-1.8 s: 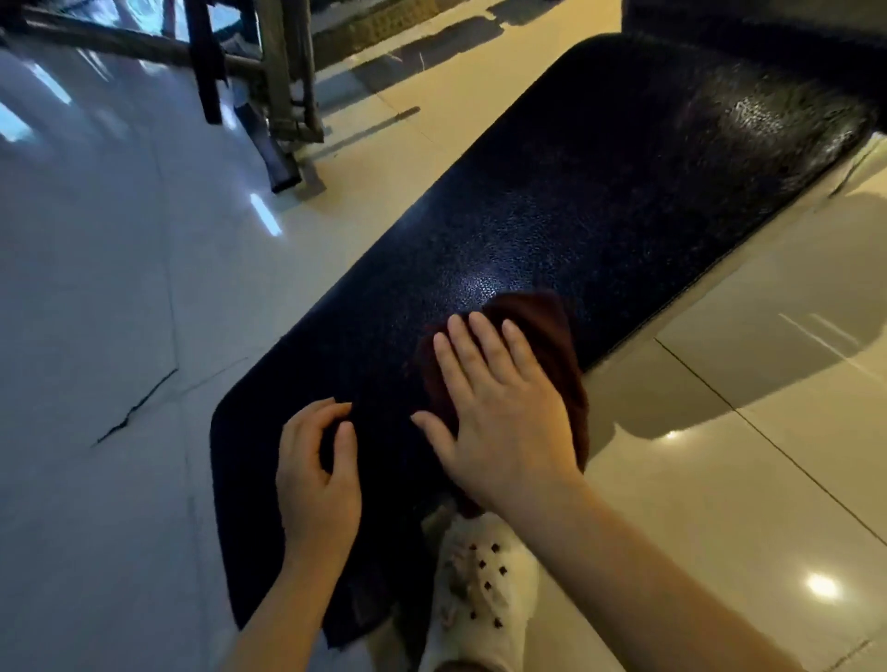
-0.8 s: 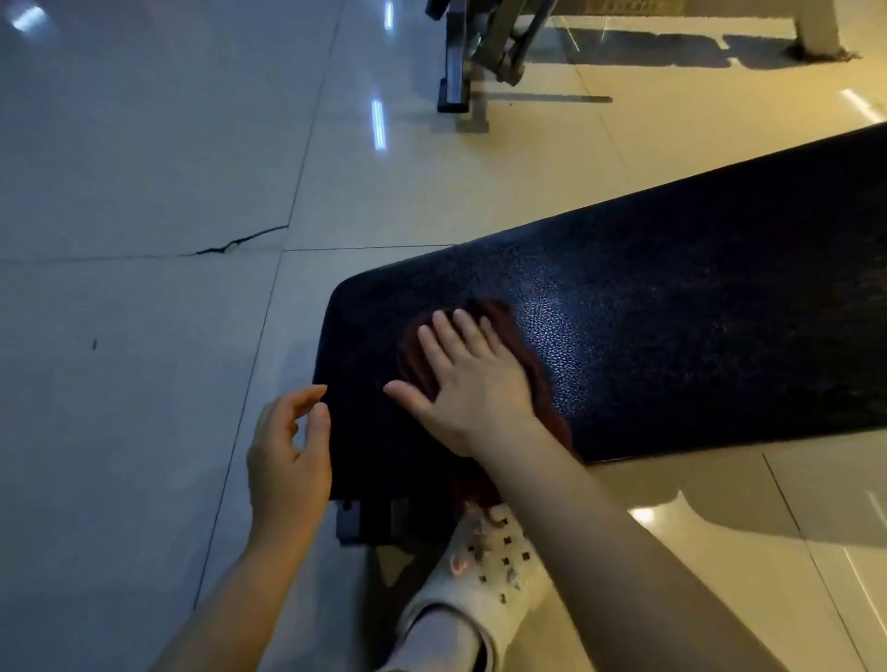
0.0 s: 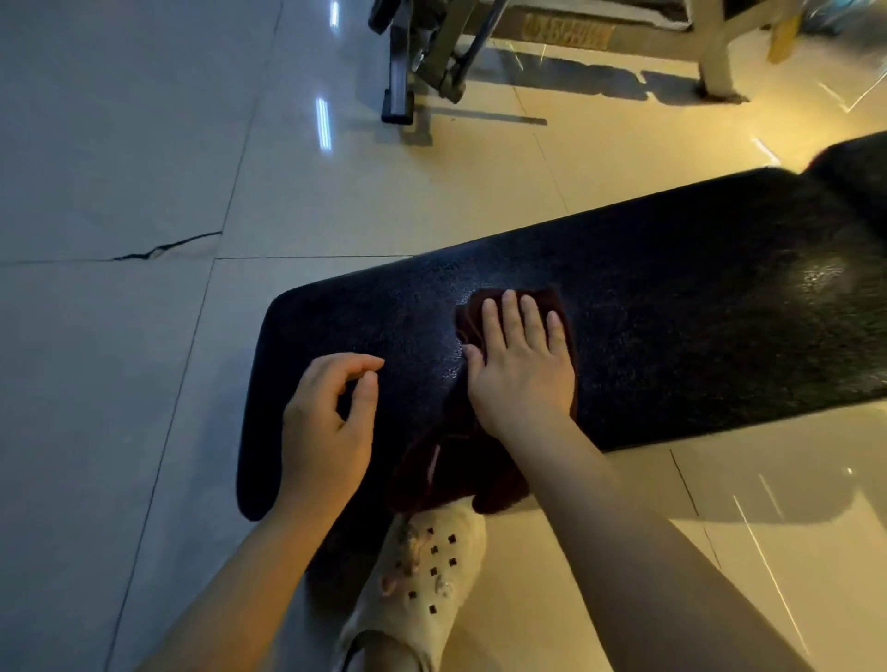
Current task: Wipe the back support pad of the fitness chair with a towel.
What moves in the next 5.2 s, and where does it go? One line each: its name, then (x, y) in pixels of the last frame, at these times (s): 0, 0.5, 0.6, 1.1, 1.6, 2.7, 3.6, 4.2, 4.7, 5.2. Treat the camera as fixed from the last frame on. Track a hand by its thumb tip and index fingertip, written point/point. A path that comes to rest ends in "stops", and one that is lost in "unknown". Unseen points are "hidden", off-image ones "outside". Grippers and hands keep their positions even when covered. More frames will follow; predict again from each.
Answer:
dark brown towel: (485, 409) (787, 386) (802, 377) outside outside outside outside (835, 265) (717, 214) (750, 360)
left hand: (368, 375)/(383, 361) (597, 336)/(599, 324) (646, 333)/(653, 323) outside (874, 296)/(861, 264) outside/(873, 311) outside outside (778, 195)/(741, 167) (835, 356)/(802, 295)
right hand: (470, 336)/(494, 287) (821, 293)/(878, 256) (823, 282)/(865, 238) (886, 214)/(862, 185) outside outside outside outside outside (858, 302)/(813, 279)

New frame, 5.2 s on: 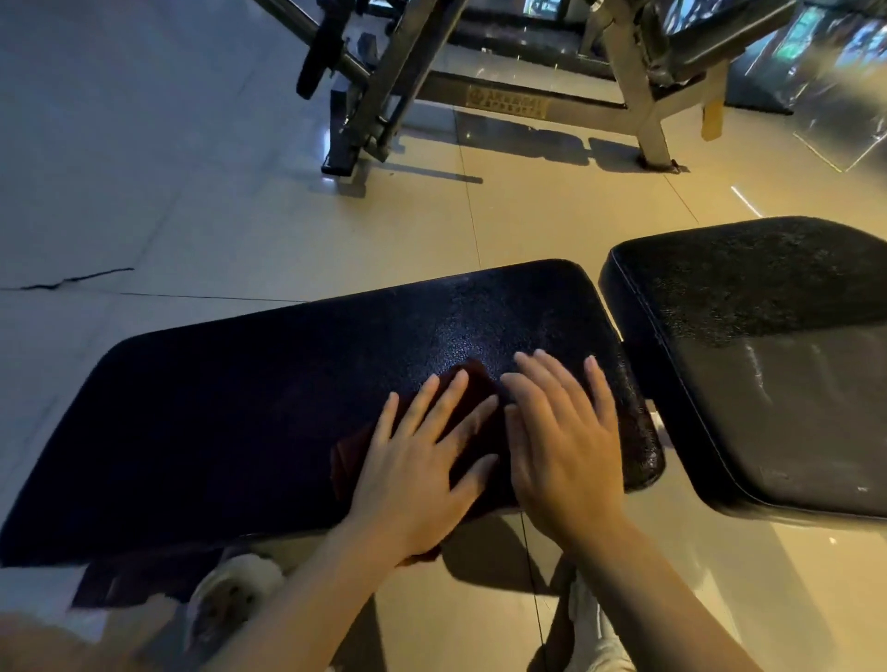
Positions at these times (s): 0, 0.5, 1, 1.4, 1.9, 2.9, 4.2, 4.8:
dark brown towel: (427, 450) (399, 313) (338, 399) (318, 495) (299, 395) (134, 493) (203, 443) (115, 502)
left hand: (494, 453)/(493, 391) (420, 287)/(410, 265) (324, 401)/(329, 359) (320, 507)/(317, 468) (311, 346)/(302, 312) (142, 486)/(132, 449) (226, 428)/(230, 389) (118, 489)/(127, 455)
right hand: (513, 404)/(504, 377) (486, 408)/(491, 382) (488, 411)/(495, 388) (380, 423)/(389, 391) (371, 432)/(389, 400) (251, 510)/(277, 457) (257, 495)/(290, 445) (249, 497)/(273, 445)

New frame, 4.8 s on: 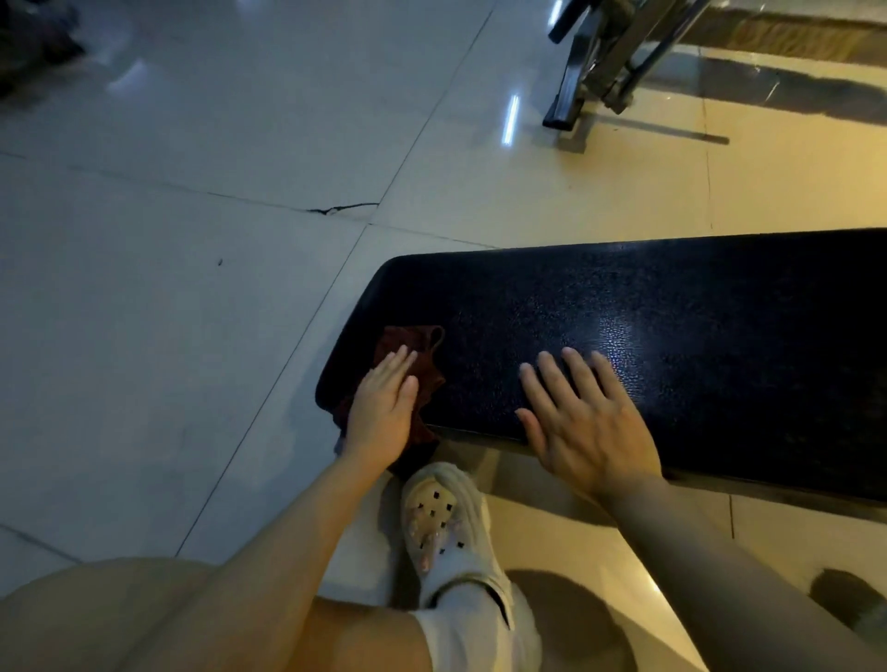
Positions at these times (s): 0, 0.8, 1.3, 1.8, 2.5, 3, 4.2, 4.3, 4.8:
dark brown towel: (402, 381) (605, 321) outside (875, 275) outside outside outside outside outside
left hand: (409, 371)/(410, 347) (656, 332)/(624, 278) outside outside outside outside outside outside outside
right hand: (525, 408)/(538, 369) outside outside outside outside unknown

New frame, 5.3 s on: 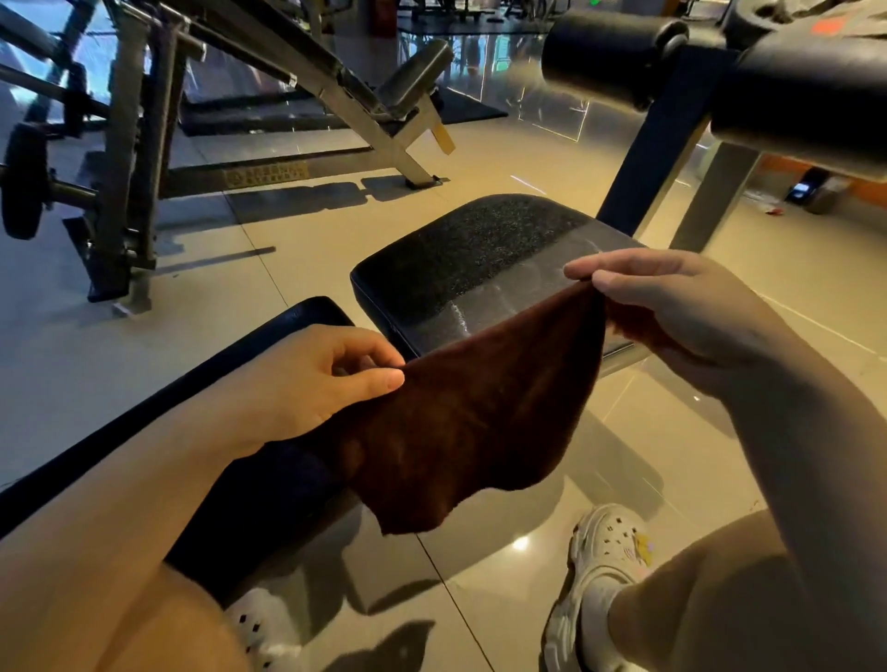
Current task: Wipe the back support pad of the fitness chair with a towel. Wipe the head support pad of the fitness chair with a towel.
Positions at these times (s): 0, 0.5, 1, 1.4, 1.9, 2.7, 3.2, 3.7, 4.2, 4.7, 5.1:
dark brown towel: (478, 409) (514, 406) (467, 434) (522, 432) (480, 438) (550, 346) (477, 361) (544, 358) (487, 381) (481, 387) (522, 368)
left hand: (403, 372)/(416, 378) (451, 474)/(470, 445) (462, 414)/(483, 361) (443, 412)/(448, 394) (402, 335)/(417, 326) (411, 296)/(415, 285) (406, 288)/(414, 289) (407, 299)/(412, 286) (411, 301)/(414, 288) (404, 298)/(412, 287) (403, 300)/(413, 290)
right hand: (588, 280)/(566, 272) (580, 275)/(572, 272) (515, 350)/(513, 328) (579, 345)/(556, 312) (548, 366)/(544, 338) (535, 281)/(551, 259) (432, 345)/(436, 316) (523, 309)/(536, 284) (455, 394)/(459, 362) (433, 342)/(445, 320) (494, 292)/(508, 271)

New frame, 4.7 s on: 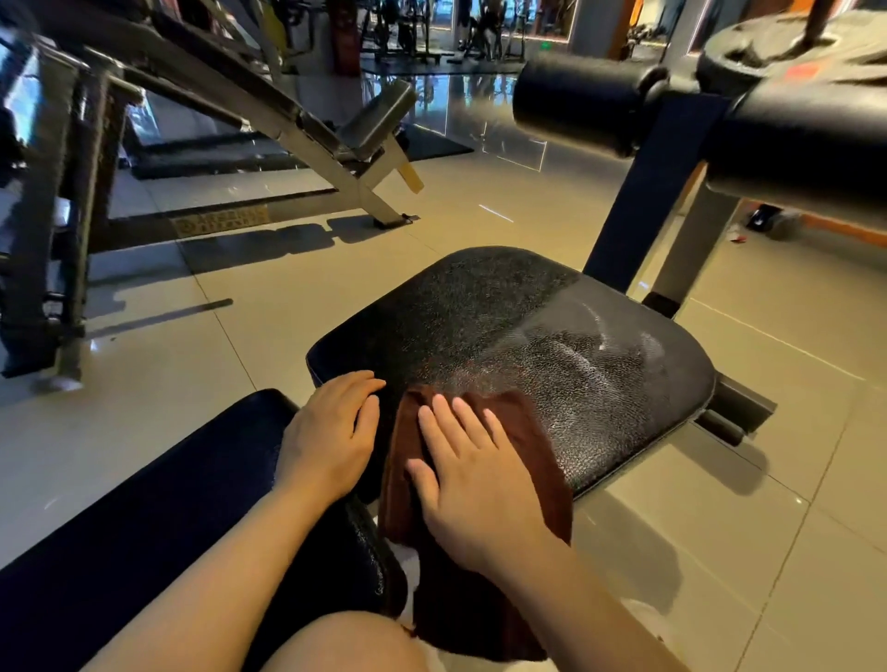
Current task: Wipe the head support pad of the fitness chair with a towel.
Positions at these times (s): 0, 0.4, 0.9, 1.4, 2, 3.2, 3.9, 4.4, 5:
dark brown towel: (474, 513) (521, 471) (471, 505) (467, 486) (543, 484) (474, 494) (484, 483) (465, 475) (480, 483)
left hand: (371, 393)/(381, 374) (370, 398)/(383, 377) (363, 395)/(379, 377) (361, 385)/(375, 377) (380, 406)/(379, 390) (445, 423)/(445, 378) (469, 432)/(457, 424) (432, 370)/(426, 346) (456, 490)/(449, 444)
right hand: (410, 461)/(423, 417) (481, 378)/(494, 345) (425, 532)/(431, 477) (416, 427)/(429, 380) (548, 404)/(575, 369) (460, 484)/(473, 449) (517, 458)/(533, 423) (503, 448)/(527, 425) (516, 413)/(515, 388)

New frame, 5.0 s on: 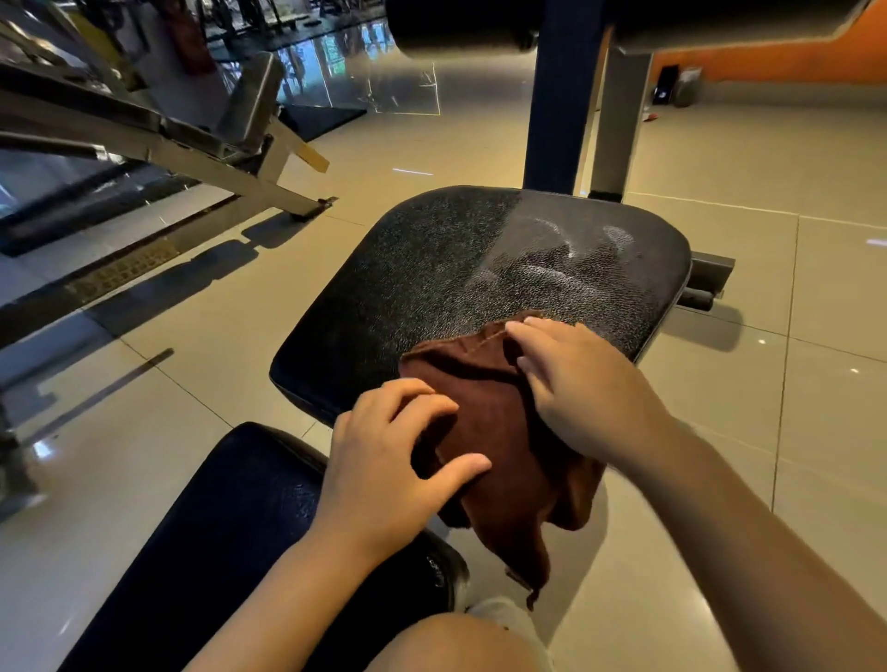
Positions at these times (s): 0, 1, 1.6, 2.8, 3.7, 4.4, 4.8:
dark brown towel: (502, 436) (502, 436) (579, 478) (584, 480) (601, 421) (595, 437) (598, 464)
left hand: (482, 454)/(456, 409) (390, 428)/(397, 392) (466, 395)/(463, 341) stops
right hand: (514, 352)/(502, 328) (467, 410)/(477, 386) (576, 474)/(571, 424) (558, 438)/(604, 406) (583, 389)/(677, 365) (604, 406)/(636, 373) (567, 424)/(631, 392)

